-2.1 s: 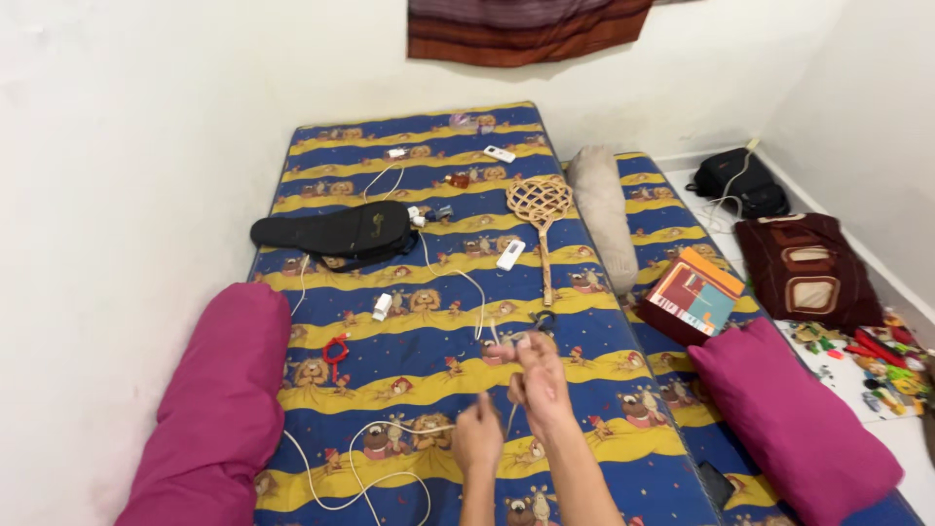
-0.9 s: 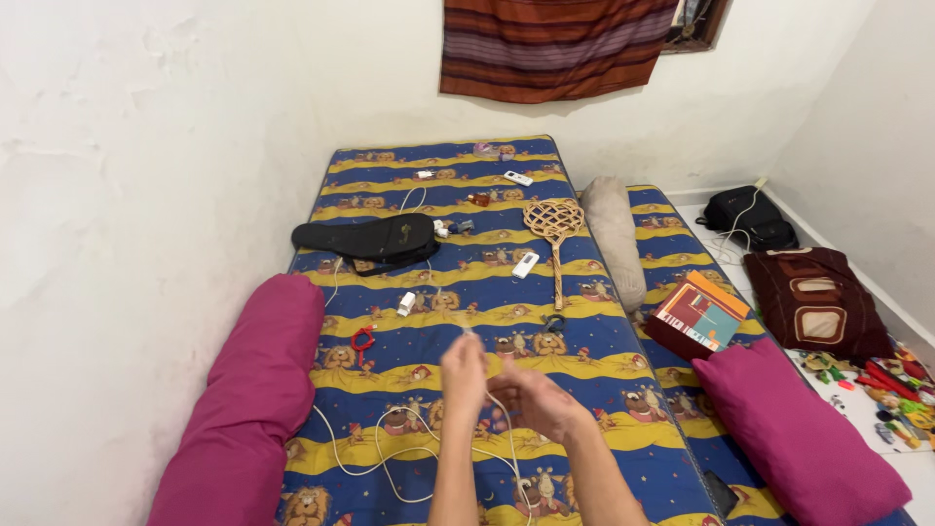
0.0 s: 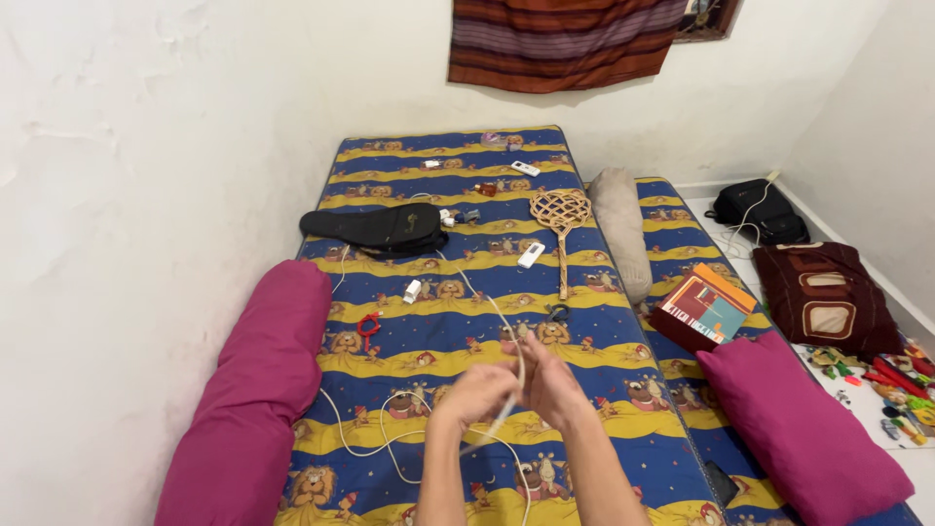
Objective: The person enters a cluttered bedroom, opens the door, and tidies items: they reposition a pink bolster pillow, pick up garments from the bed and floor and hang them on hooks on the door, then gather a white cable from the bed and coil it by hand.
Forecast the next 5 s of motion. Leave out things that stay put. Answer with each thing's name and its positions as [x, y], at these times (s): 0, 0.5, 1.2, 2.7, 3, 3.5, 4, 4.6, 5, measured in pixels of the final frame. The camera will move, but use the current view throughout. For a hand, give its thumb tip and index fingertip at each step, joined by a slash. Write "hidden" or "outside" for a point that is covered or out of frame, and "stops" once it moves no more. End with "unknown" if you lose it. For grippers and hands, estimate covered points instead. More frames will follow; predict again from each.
white extension cable with socket block: [514, 397] [475, 397] [467, 332] [506, 348] [515, 325] [484, 328] [500, 295] [465, 288] [464, 310]
left hand: [512, 381]/[513, 396] [475, 311]/[492, 321] [331, 345]/[320, 357] [505, 279]/[503, 299] [499, 276]/[490, 270] [455, 335]/[434, 322] [484, 287]/[491, 318] [426, 243]/[450, 225] [455, 270]/[470, 287]
right hand: [528, 339]/[503, 358] [491, 369]/[470, 380] [636, 290]/[628, 293] [532, 287]/[517, 291] [519, 317]/[510, 332] [524, 322]/[519, 335] [520, 305]/[525, 326] [482, 310]/[478, 303] [478, 334]/[470, 335]

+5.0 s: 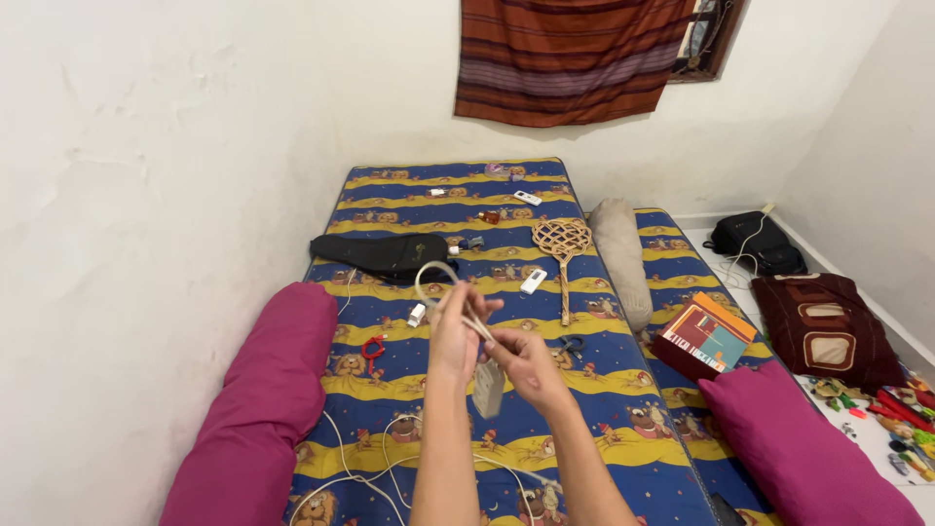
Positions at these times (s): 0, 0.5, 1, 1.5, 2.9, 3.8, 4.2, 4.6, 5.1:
white extension cable with socket block: [470, 321] [395, 324] [464, 334] [452, 341] [411, 359] [449, 343] [452, 343] [435, 348] [444, 347]
left hand: [461, 283]/[476, 299] [341, 266]/[352, 291] [473, 299]/[476, 316] [450, 304]/[461, 332] [340, 331]/[377, 341] [434, 306]/[459, 328] [445, 306]/[468, 343] [412, 302]/[427, 343] [442, 317]/[457, 350]
right hand: [484, 345]/[476, 346] [518, 355]/[512, 356] [484, 322]/[480, 312] [499, 332]/[492, 326] [503, 364]/[508, 371] [488, 343]/[484, 341] [486, 334]/[482, 335] [484, 350]/[480, 353] [463, 337]/[461, 341]

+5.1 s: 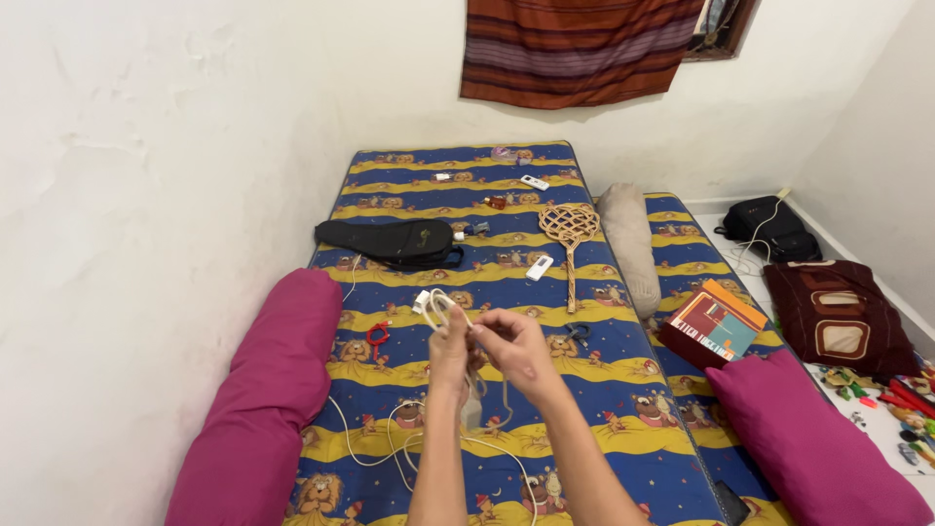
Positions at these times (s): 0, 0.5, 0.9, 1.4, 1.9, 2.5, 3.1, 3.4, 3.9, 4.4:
white extension cable with socket block: [456, 339] [429, 340] [410, 358] [433, 343] [463, 343] [427, 339] [448, 337] [423, 351] [388, 358] [455, 341]
left hand: [454, 308]/[469, 341] [395, 310]/[426, 326] [343, 327]/[378, 336] [426, 300]/[456, 317] [487, 318]/[488, 348] [427, 303]/[445, 329] [450, 305]/[471, 331] [384, 318]/[416, 335] [334, 327]/[369, 348] [478, 313]/[468, 336]
right hand: [476, 329]/[474, 333] [492, 348]/[500, 360] [519, 348]/[516, 347] [491, 330]/[490, 328] [489, 330]/[488, 327] [508, 330]/[502, 333] [472, 355]/[486, 349] [497, 349]/[509, 362] [534, 348]/[534, 361] [500, 331]/[496, 334]

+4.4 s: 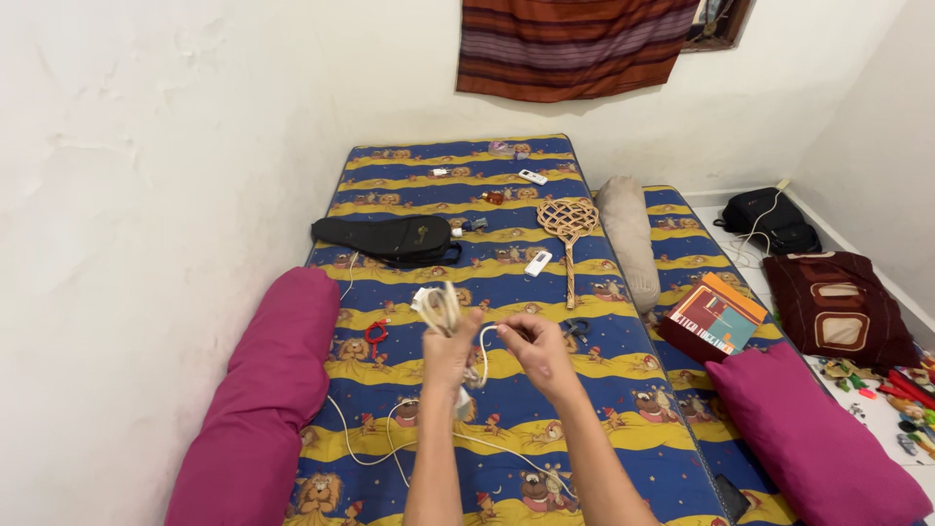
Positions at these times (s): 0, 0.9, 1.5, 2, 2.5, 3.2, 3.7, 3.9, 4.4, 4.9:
white extension cable with socket block: [454, 338] [440, 337] [443, 337] [445, 345] [460, 339] [407, 354] [439, 344] [456, 344] [464, 341] [453, 351]
left hand: [478, 310]/[468, 333] [452, 309]/[468, 309] [437, 305]/[456, 308] [450, 308]/[467, 327] [463, 309]/[486, 328] [363, 321]/[399, 337] [439, 306]/[468, 335] [449, 303]/[475, 337] [465, 301]/[486, 339] [446, 310]/[476, 335]
right hand: [500, 328]/[496, 330] [508, 334]/[507, 339] [470, 363]/[465, 343] [507, 334]/[498, 327] [474, 347]/[487, 337] [509, 353]/[512, 363] [502, 350]/[500, 353] [478, 351]/[478, 350] [487, 356]/[490, 349] [497, 332]/[494, 329]

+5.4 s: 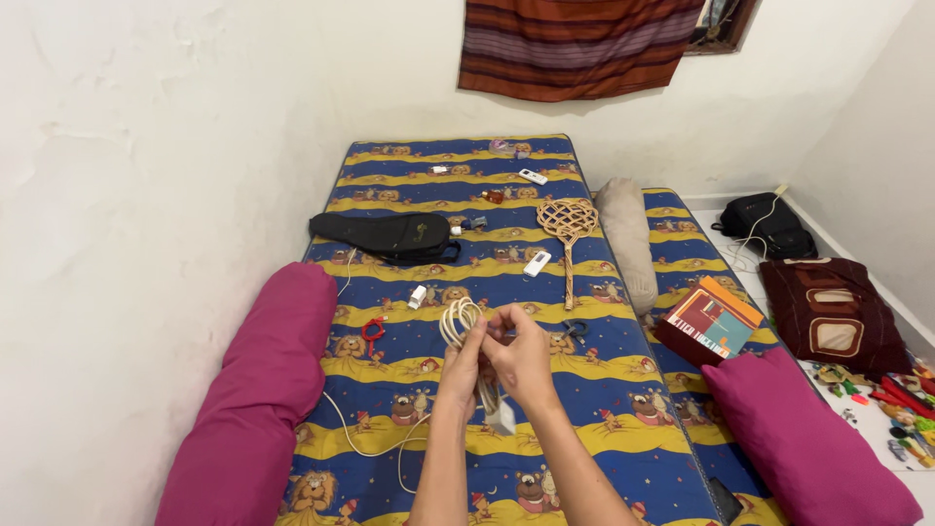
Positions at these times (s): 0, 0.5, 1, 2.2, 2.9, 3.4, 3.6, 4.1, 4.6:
white extension cable with socket block: [472, 351] [463, 343] [407, 339] [462, 338] [458, 343] [459, 344] [429, 344] [402, 357] [457, 343]
left hand: [478, 318]/[493, 342] [470, 324]/[484, 331] [388, 315]/[412, 320] [480, 312]/[490, 314] [472, 317]/[480, 334] [463, 311]/[480, 329] [416, 311]/[438, 318] [388, 322]/[411, 336] [464, 307]/[475, 338]
right hand: [480, 329]/[492, 327] [477, 342]/[484, 332] [511, 349]/[512, 356] [489, 329]/[493, 331] [487, 324]/[481, 315] [477, 340]/[499, 327] [494, 353]/[497, 355] [491, 367]/[498, 374] [477, 338]/[483, 338]

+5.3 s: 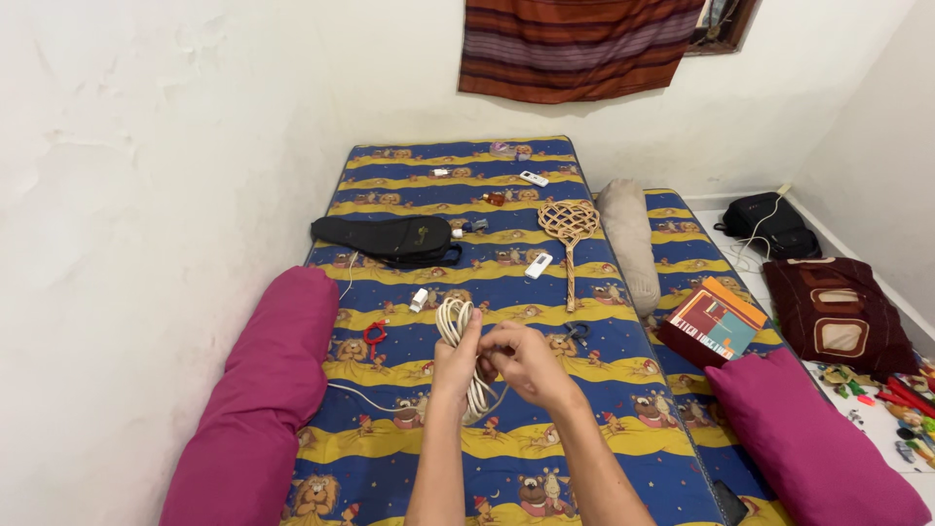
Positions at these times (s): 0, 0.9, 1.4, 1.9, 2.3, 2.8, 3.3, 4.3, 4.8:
white extension cable with socket block: [465, 355] [407, 349] [439, 346] [475, 351] [459, 344] [392, 343] [414, 340] [447, 351] [465, 351]
left hand: [476, 311]/[486, 344] [377, 312]/[406, 333] [449, 308]/[470, 329] [486, 319]/[498, 340] [455, 304]/[469, 314] [369, 300]/[395, 325] [435, 306]/[437, 323] [460, 309]/[465, 340] [481, 314]/[485, 337]
right hand: [488, 356]/[477, 354] [489, 394]/[488, 399] [525, 306]/[523, 315] [491, 339]/[485, 337] [490, 347]/[500, 355] [518, 361]/[527, 371] [504, 338]/[502, 345] [517, 355]/[513, 351] [489, 332]/[483, 327]

